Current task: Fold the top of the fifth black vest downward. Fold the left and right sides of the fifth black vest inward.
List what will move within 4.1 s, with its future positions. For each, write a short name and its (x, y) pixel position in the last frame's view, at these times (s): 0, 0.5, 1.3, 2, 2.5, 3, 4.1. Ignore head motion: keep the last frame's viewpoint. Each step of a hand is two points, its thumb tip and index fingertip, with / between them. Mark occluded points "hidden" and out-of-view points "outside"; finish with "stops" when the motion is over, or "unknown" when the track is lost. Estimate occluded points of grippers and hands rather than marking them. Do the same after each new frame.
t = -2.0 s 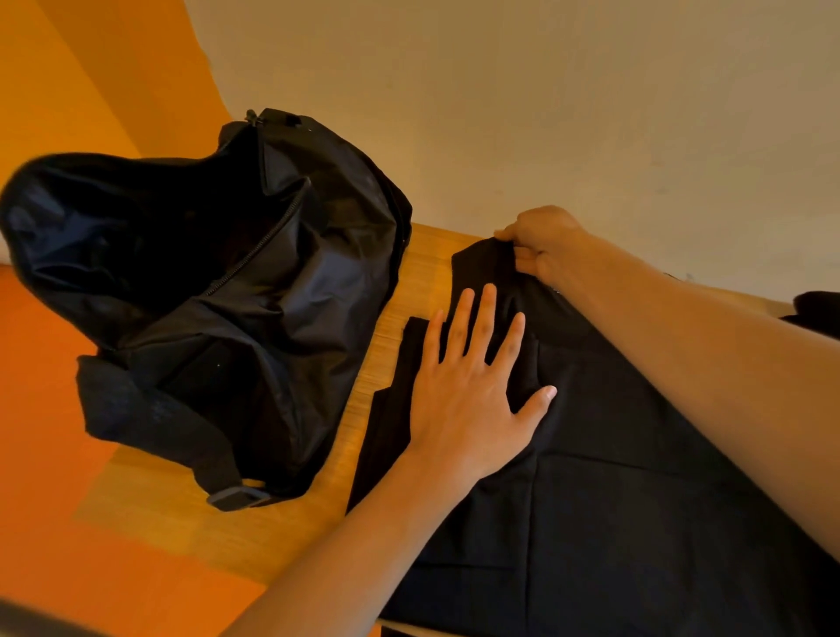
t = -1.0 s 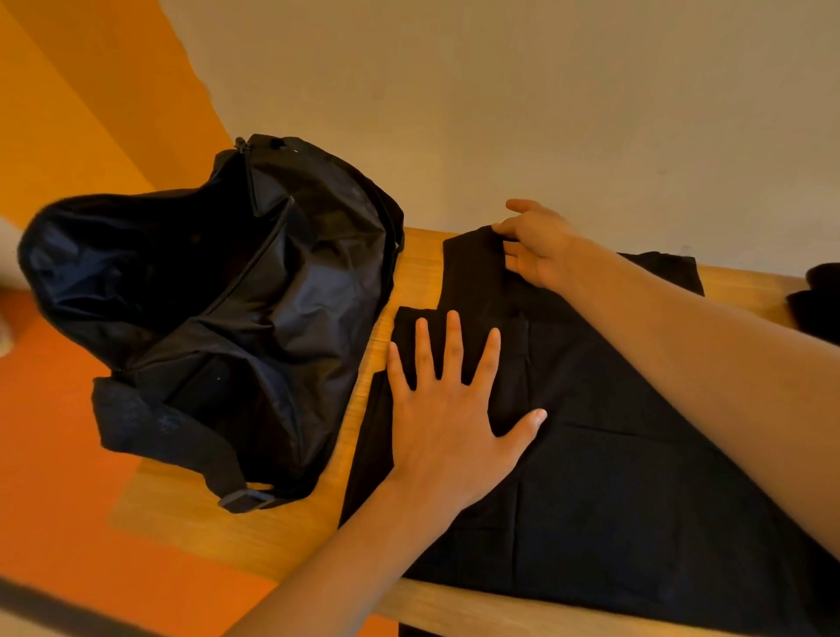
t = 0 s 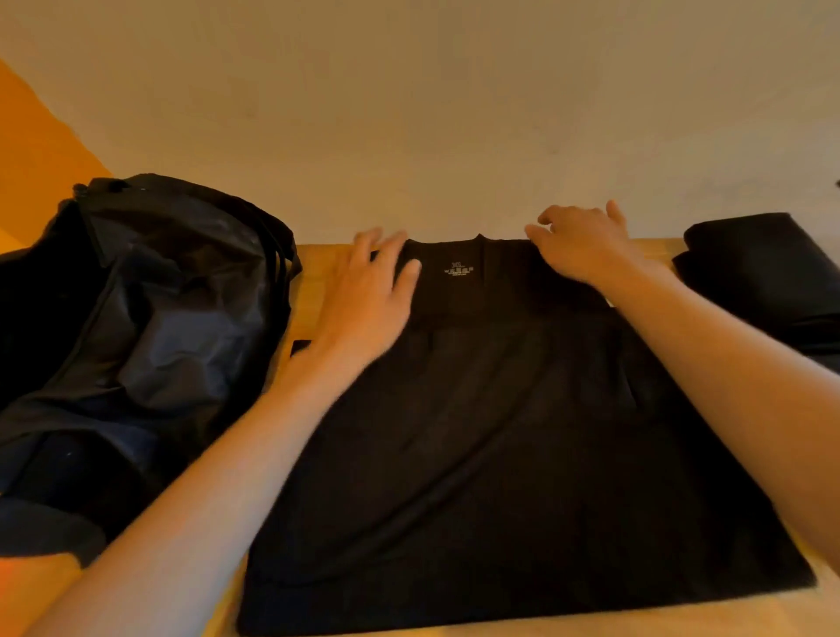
black vest: (505, 433) (504, 430) (509, 446) (497, 468) (507, 467) (502, 467) (504, 457)
left hand: (413, 259)/(397, 230) (385, 230)/(382, 235) (379, 308)/(388, 303) (385, 455)/(390, 424) (421, 429)/(424, 351) (396, 464)/(366, 374) (373, 595)/(318, 492)
right hand: (532, 223)/(545, 221) (523, 236)/(524, 225) (555, 280)/(548, 253) (577, 442)/(560, 412) (612, 439)/(596, 421) (566, 386)/(583, 320) (289, 413)/(310, 332)

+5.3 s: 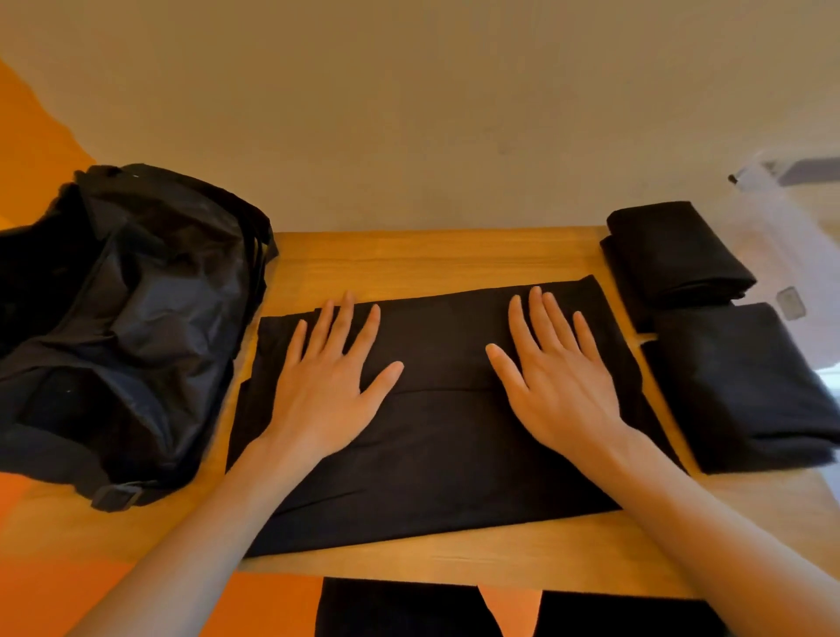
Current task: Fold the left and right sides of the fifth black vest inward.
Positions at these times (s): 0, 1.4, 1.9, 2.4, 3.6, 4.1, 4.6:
black vest: (444, 414) (446, 434) (449, 454) (456, 496) (459, 390) (458, 390) (443, 391)
left hand: (398, 359)/(375, 301) (318, 580)/(321, 480) unknown
right hand: (493, 340)/(520, 290) (582, 567)/(576, 464) (673, 612)/(659, 548) (751, 592)/(729, 559) (601, 323)/(597, 302) (555, 373)/(574, 318) (445, 383)/(467, 318)

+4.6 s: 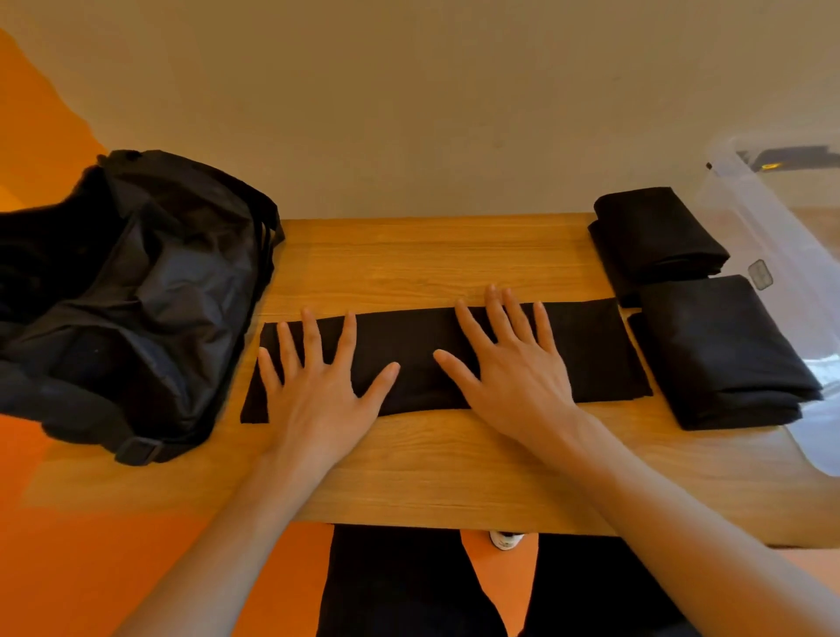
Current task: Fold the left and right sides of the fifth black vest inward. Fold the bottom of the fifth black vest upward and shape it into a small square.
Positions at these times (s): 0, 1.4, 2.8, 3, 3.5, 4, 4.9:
black vest: (440, 361) (477, 387) (494, 383) (496, 386) (498, 397) (499, 403) (496, 409)
left hand: (396, 361)/(348, 305) (463, 303)/(442, 243) (499, 415)/(518, 342) (473, 569)/(509, 448) (440, 518)/(458, 510) (442, 527)/(460, 518) (449, 530)/(455, 524)
right hand: (442, 349)/(463, 293) (491, 421)/(480, 343) (493, 536)/(475, 435) (518, 590)/(489, 479) (559, 538)/(534, 499) (564, 537)/(540, 515) (567, 546)/(551, 521)

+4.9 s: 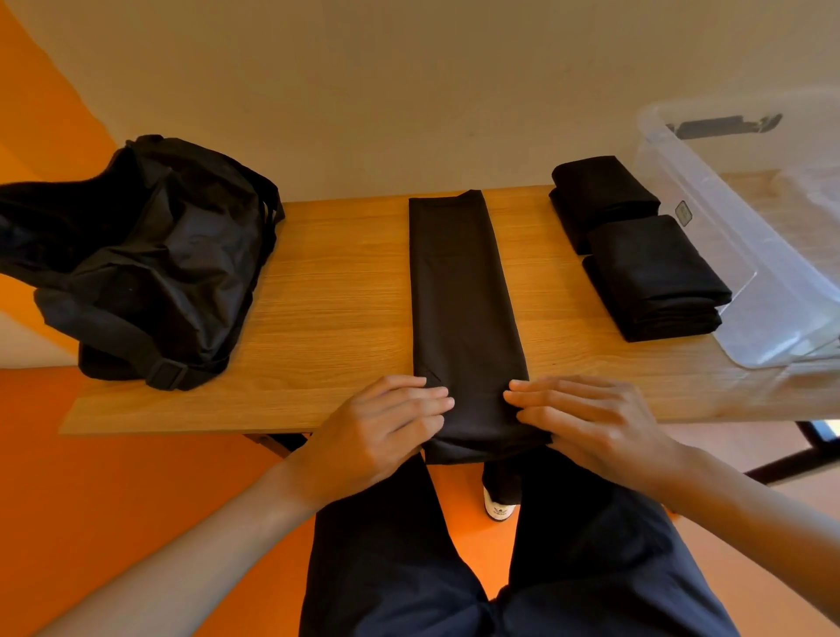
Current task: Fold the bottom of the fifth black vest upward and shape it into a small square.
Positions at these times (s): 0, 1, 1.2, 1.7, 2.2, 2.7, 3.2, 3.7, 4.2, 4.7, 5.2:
black vest: (467, 322) (459, 267) (459, 267) (458, 268) (455, 260) (457, 266) (456, 272) (457, 275) (455, 276) (453, 272) (459, 290)
left hand: (430, 415)/(437, 419) (425, 241)/(418, 273) (429, 235)/(417, 230) (432, 240)/(425, 235) (432, 300)/(415, 284) (433, 315)/(411, 306) (423, 318)/(406, 329) (425, 330)/(411, 327) (451, 308)/(437, 266) (448, 297)/(431, 252) (421, 208)/(404, 199)
right hand: (528, 425)/(517, 412) (485, 243)/(488, 256) (482, 245)/(490, 237) (482, 241)/(490, 239) (493, 298)/(518, 269) (496, 313)/(524, 285) (494, 308)/(523, 285) (497, 323)/(519, 293) (459, 305)/(476, 261) (460, 296)/(473, 258) (468, 198)/(484, 195)

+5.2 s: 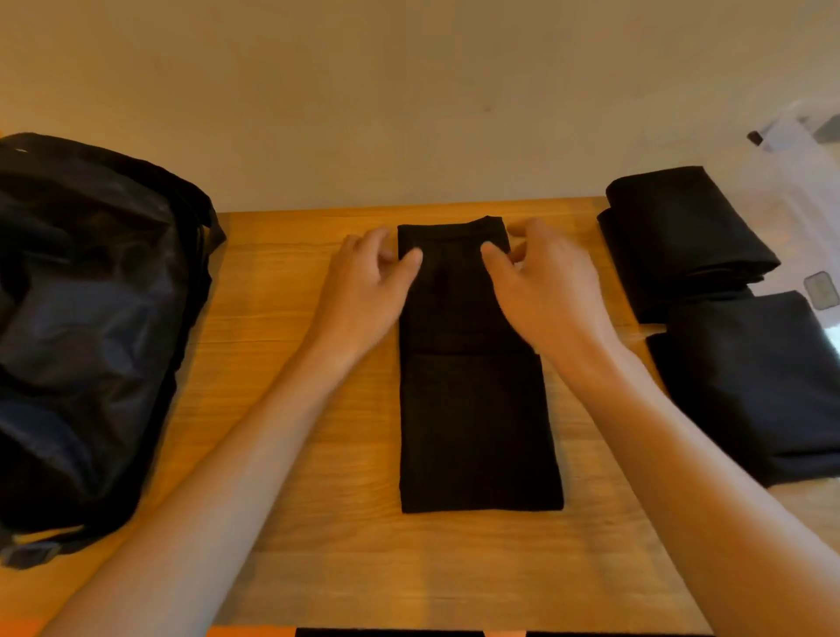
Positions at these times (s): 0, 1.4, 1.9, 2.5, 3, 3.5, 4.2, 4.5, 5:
black vest: (470, 365) (473, 375) (476, 397) (471, 402) (473, 415) (473, 422) (473, 409) stops
left hand: (418, 248)/(392, 223) (439, 281)/(443, 231) (419, 348)/(455, 322) (434, 409)/(399, 370) (426, 479)/(402, 438) (421, 481)/(395, 452) (440, 374)/(421, 299) (437, 387)/(438, 350) (465, 374)/(451, 298)
right hand: (487, 240)/(509, 224) (492, 275)/(483, 252) (532, 348)/(490, 336) (513, 401)/(547, 367) (539, 477)/(568, 430) (543, 491)/(566, 449) (501, 346)/(504, 314) (511, 364)/(512, 355) (495, 339)/(514, 282)

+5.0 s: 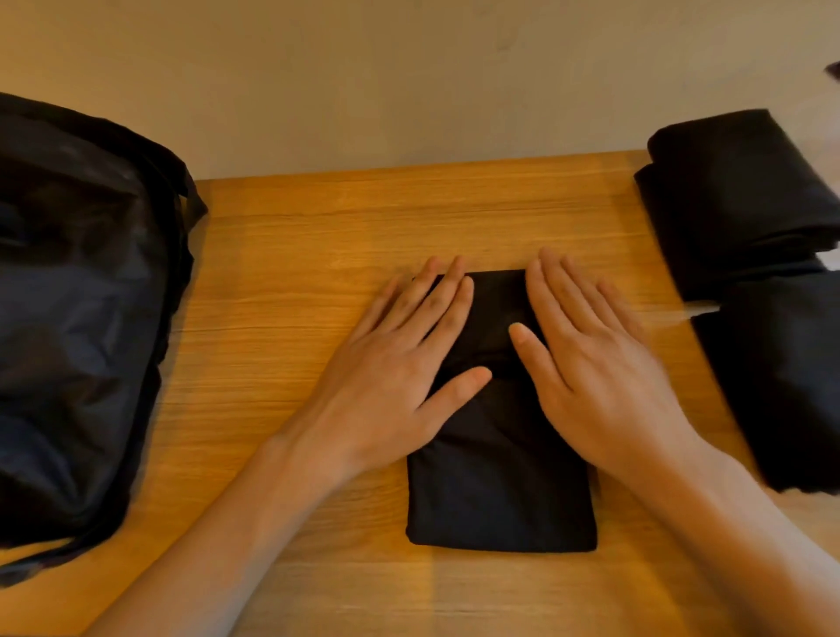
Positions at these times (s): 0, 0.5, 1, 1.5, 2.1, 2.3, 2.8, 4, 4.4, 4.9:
black vest: (499, 410) (498, 412) (488, 412) (496, 419) (496, 424) (496, 424) (492, 400) (497, 489) (506, 517) (496, 495)
left hand: (485, 365)/(467, 276) (481, 356)/(475, 274) (459, 386)/(434, 302) (451, 589)/(452, 517) (499, 565)/(469, 447) (446, 428)/(447, 358) (459, 298)/(443, 277) (407, 533)/(453, 534) (515, 474)/(487, 355) (421, 498)/(383, 364)
right hand: (519, 324)/(539, 255) (505, 315)/(528, 239) (496, 381)/(518, 306) (414, 417)/(377, 360) (452, 366)/(455, 279) (466, 363)/(468, 279) (511, 283)/(539, 276) (565, 541)/(546, 507) (517, 473)/(515, 364) (560, 464)/(573, 350)

